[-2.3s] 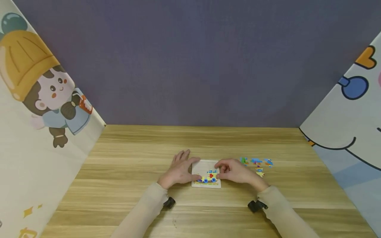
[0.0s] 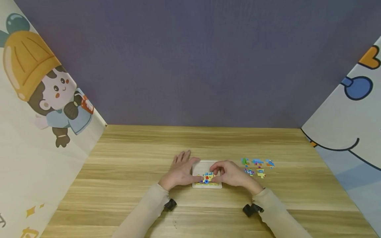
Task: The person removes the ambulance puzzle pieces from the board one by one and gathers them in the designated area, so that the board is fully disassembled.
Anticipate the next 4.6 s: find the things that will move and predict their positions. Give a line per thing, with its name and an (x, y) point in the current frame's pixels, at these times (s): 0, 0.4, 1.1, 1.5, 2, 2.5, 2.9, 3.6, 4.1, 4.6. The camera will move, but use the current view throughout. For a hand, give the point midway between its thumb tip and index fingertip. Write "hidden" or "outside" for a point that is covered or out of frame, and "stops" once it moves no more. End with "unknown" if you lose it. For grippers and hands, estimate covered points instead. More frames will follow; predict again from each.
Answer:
puzzle piece with windows and red cross: (208, 176) (209, 175) (208, 175) (210, 173) (221, 169) (238, 168) (251, 166) (270, 174) stops
right hand: (212, 177) (212, 177) (212, 177) (214, 175) (226, 170) (243, 169) (257, 168) (277, 176) stops

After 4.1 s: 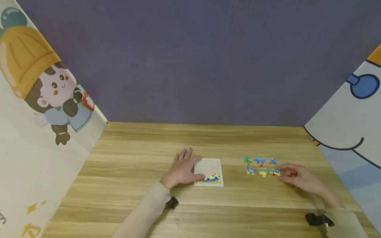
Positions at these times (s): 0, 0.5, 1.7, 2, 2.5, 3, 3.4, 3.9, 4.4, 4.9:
right hand: (281, 175) (281, 175) (256, 167) (237, 167) (204, 176) (201, 181) stops

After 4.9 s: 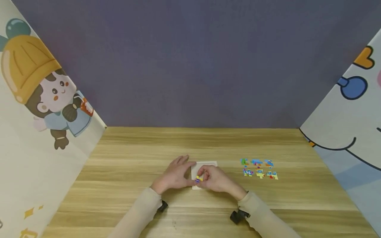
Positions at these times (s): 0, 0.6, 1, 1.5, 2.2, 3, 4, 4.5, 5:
yellow puzzle piece with blue stripe: (199, 179) (199, 179) (199, 180) (201, 177) (215, 173) (222, 173) (239, 186) (248, 196) (249, 198)
right hand: (200, 184) (200, 184) (200, 184) (201, 183) (217, 180) (224, 178) (242, 189) (254, 199) (253, 201)

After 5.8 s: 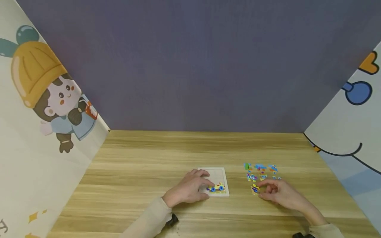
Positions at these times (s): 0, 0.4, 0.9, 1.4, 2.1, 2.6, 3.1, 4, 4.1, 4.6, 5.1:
yellow puzzle piece with wheel and stripe: (213, 190) (213, 190) (213, 190) (213, 189) (214, 188) (214, 186) (220, 183) (226, 186) stops
right hand: (260, 192) (251, 186) (223, 188) (217, 191) (218, 191) (220, 188) (225, 183) (231, 189) (231, 188) (230, 190) (233, 191)

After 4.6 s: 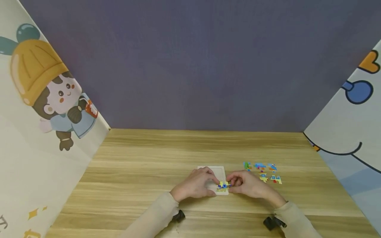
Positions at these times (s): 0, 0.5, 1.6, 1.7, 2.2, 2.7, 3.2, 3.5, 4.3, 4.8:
yellow puzzle piece with wheel and stripe: (224, 186) (226, 186) (263, 177) (266, 180) (268, 183) stops
right hand: (229, 189) (232, 189) (269, 181) (272, 182) (274, 186) (274, 185) (274, 185) (274, 184) (258, 174) (235, 179)

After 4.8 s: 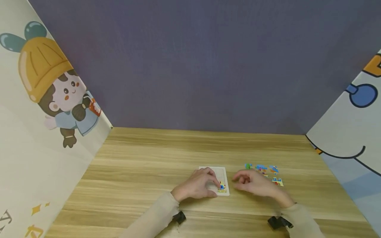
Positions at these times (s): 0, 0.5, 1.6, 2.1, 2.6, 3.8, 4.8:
yellow corner puzzle piece with blue wheel: (222, 187) (222, 187) (221, 186) (222, 183) (223, 184) (229, 182) (274, 187)
right hand: (236, 185) (226, 190) (226, 187) (227, 185) (228, 189) (235, 187) (282, 191)

